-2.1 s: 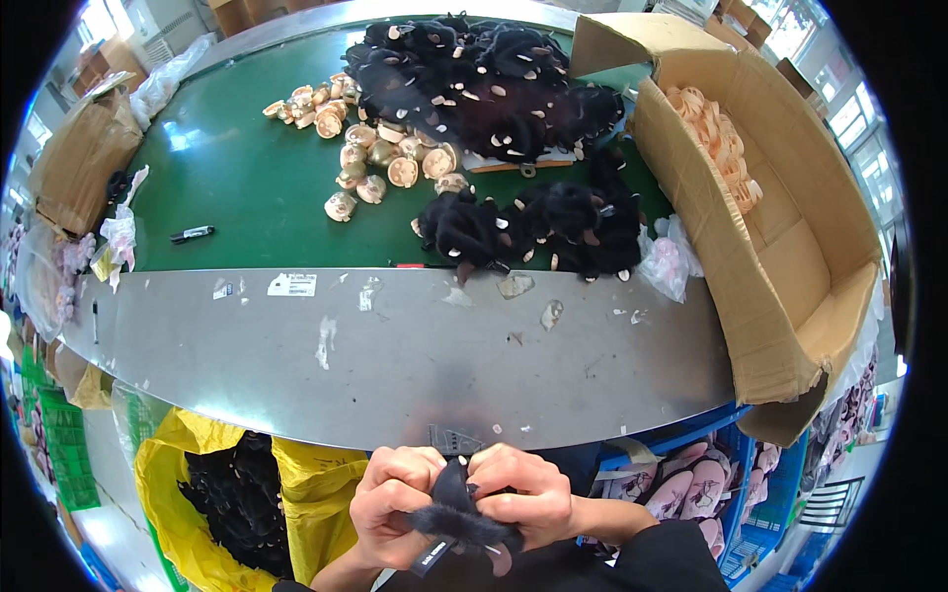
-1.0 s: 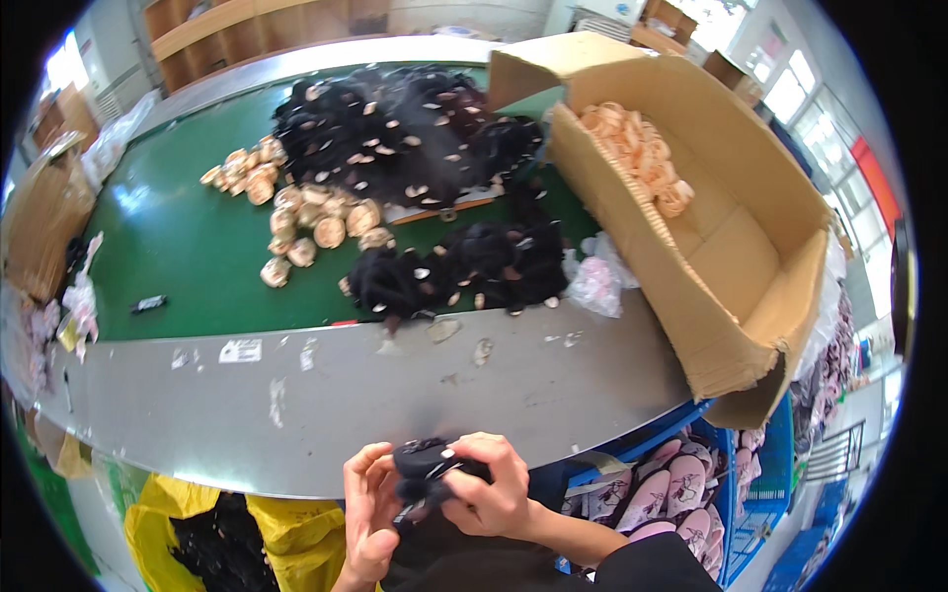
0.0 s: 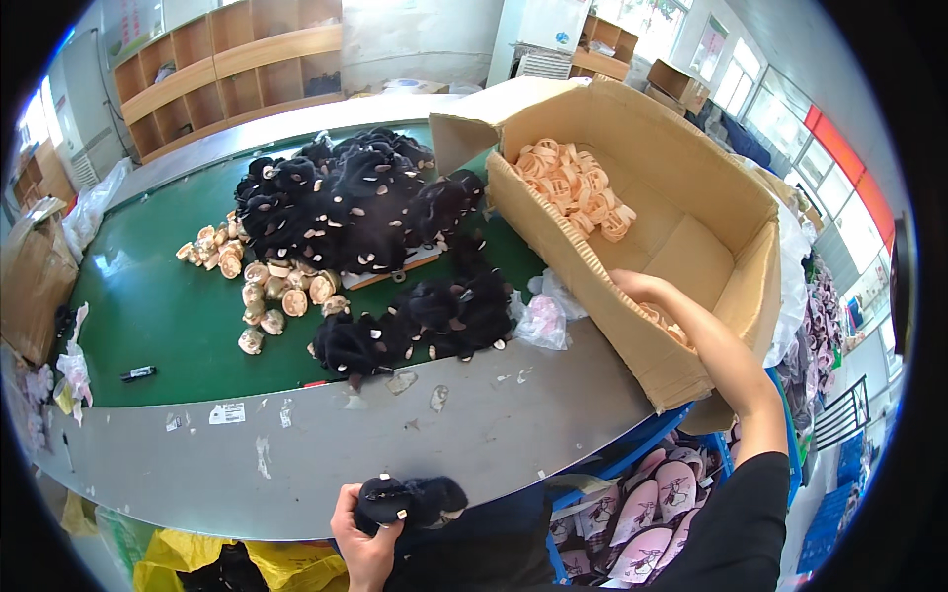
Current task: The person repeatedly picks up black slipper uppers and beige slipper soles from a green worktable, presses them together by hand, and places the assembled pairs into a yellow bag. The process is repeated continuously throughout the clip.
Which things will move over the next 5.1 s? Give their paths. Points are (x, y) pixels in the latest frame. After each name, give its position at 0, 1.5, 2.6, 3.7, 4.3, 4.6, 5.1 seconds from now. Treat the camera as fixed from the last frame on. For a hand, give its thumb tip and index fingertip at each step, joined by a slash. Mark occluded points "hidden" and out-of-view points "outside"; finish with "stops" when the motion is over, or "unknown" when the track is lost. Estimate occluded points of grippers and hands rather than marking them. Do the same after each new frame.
black plush toy: (407, 502) (308, 556) (298, 582) (326, 541) (331, 508) (341, 496) (345, 497)
beige plastic ring: hidden (301, 543) (297, 572) (346, 534) (356, 515) (354, 514) (361, 500)
left hand: (405, 510)/(383, 487) (333, 566)/(314, 546) (330, 580)/(312, 548) (345, 535)/(313, 522) (338, 526)/(329, 529) (344, 513)/(334, 517) (362, 512)/(351, 522)
right hand: (598, 298)/(592, 282) (332, 551)/(277, 543) (314, 563)/(268, 572) (319, 491)/(332, 513) (343, 521)/(387, 516) (339, 513)/(379, 522) (356, 501)/(387, 505)

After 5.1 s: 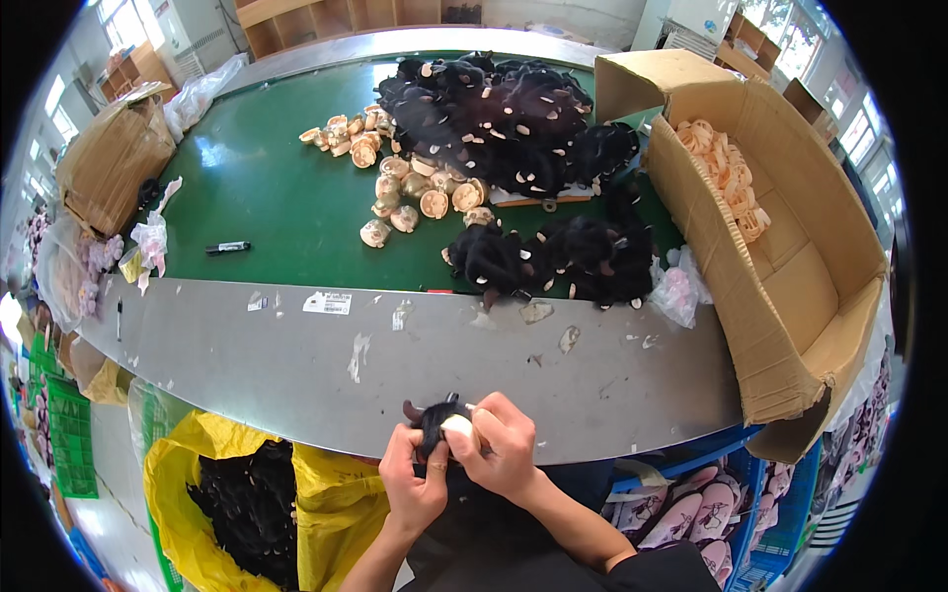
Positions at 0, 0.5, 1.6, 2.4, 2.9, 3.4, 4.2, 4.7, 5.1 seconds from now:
black plush toy: (437, 422) (455, 430) (443, 413) (266, 470) hidden hidden hidden hidden hidden
gold plastic dome: (375, 232) (375, 232) (375, 232) (375, 232) (377, 231) (399, 237) (513, 345) (587, 416) (598, 462)
black plush toy: (490, 262) (490, 262) (490, 262) (490, 262) (490, 262) (490, 262) (484, 309) (490, 321) (500, 458)
left hand: (447, 443)/(431, 450) (466, 439)/(452, 444) (436, 427)/(426, 436) (242, 486)/(239, 496) (300, 489)/(276, 479) (295, 499)/(291, 494) (419, 432)/(421, 395) (485, 369)/(475, 335) (473, 438)/(481, 408)
right hand: (454, 429)/(481, 440) (481, 399)/(472, 417) (446, 435)/(465, 395) (514, 382)/(513, 365) (392, 249)/(378, 226) (393, 227)/(387, 229) (498, 312)/(509, 307) (575, 397)/(576, 383) (548, 465)/(564, 422)

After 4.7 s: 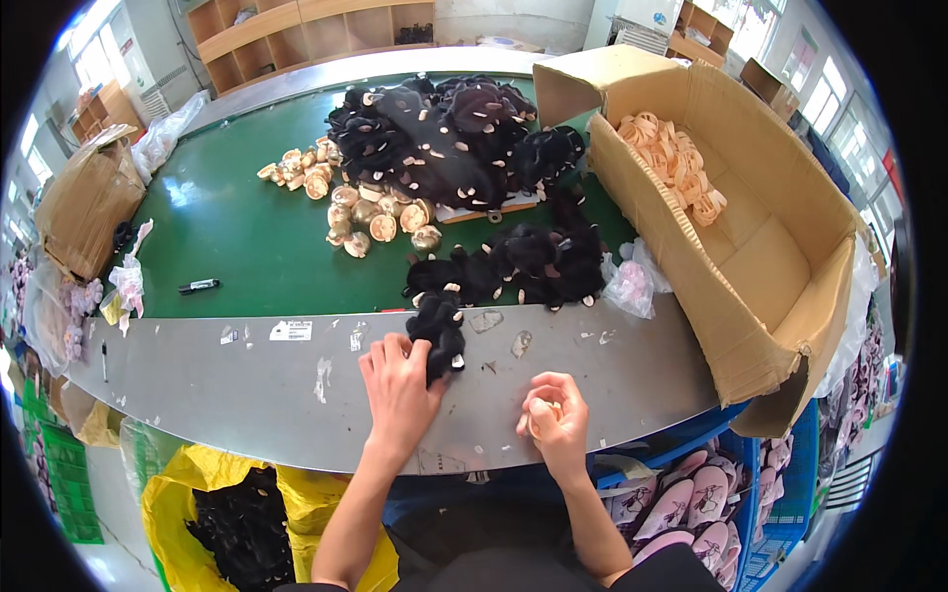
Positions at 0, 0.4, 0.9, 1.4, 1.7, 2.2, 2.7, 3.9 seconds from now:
gold plastic dome: (544, 416) (555, 456) (538, 458) (520, 460) (510, 461) hidden hidden (486, 456)
black plush toy: (438, 334) (456, 460) (454, 455) (459, 455) (434, 480) (422, 485) (427, 488) (400, 465)
left hand: (442, 381)/(427, 350) (430, 446)/(432, 416) (429, 457)/(417, 421) (446, 515)/(450, 463) (445, 486)/(441, 453) (425, 486)/(420, 456) (431, 511)/(427, 467) (409, 461)/(409, 451)
right hand: (531, 399)/(531, 386) (504, 466)/(515, 423) (464, 459)/(460, 455) (442, 485)/(453, 480) (473, 454)/(472, 445) (444, 475)/(448, 469) (445, 472)/(454, 469) (473, 459)/(466, 443)

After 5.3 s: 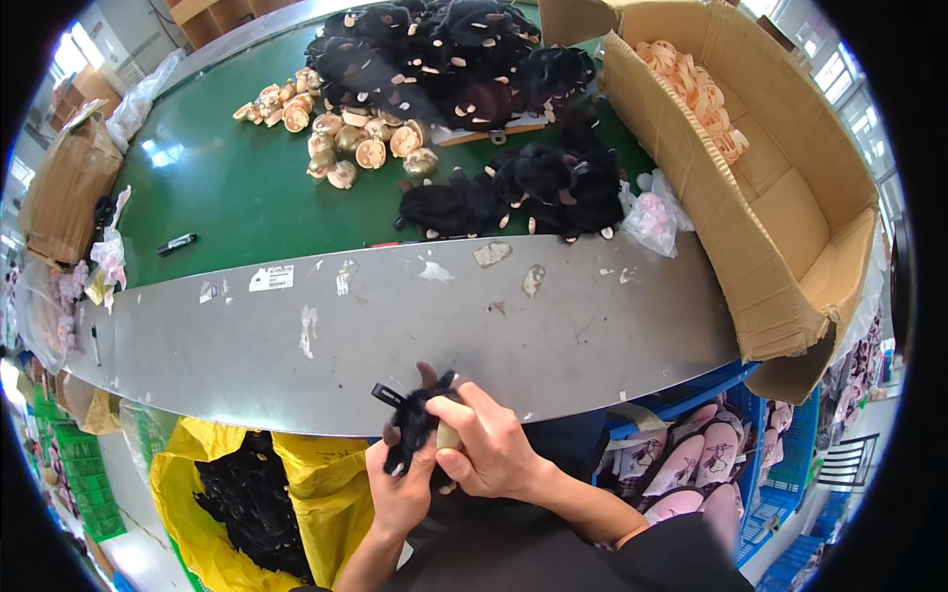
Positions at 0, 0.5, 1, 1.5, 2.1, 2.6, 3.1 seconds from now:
gold plastic dome: (450, 435) (486, 423) (493, 423) (502, 436) (484, 424) (499, 458) hidden
black plush toy: (419, 426) (444, 454) (441, 427) (454, 432) (455, 420) (471, 448) (490, 461)
left hand: (433, 438)/(438, 433) (437, 460)/(447, 419) (455, 439)/(454, 413) (470, 445)/(463, 417) (478, 440)/(456, 422) (481, 473)/(466, 456) (483, 503)/(471, 438)
right hand: (426, 458)/(437, 401) (460, 443)/(465, 413) (480, 431)/(477, 401) (474, 456)/(496, 406) (473, 417)/(489, 388) (516, 478)/(457, 428) (484, 498)/(485, 453)

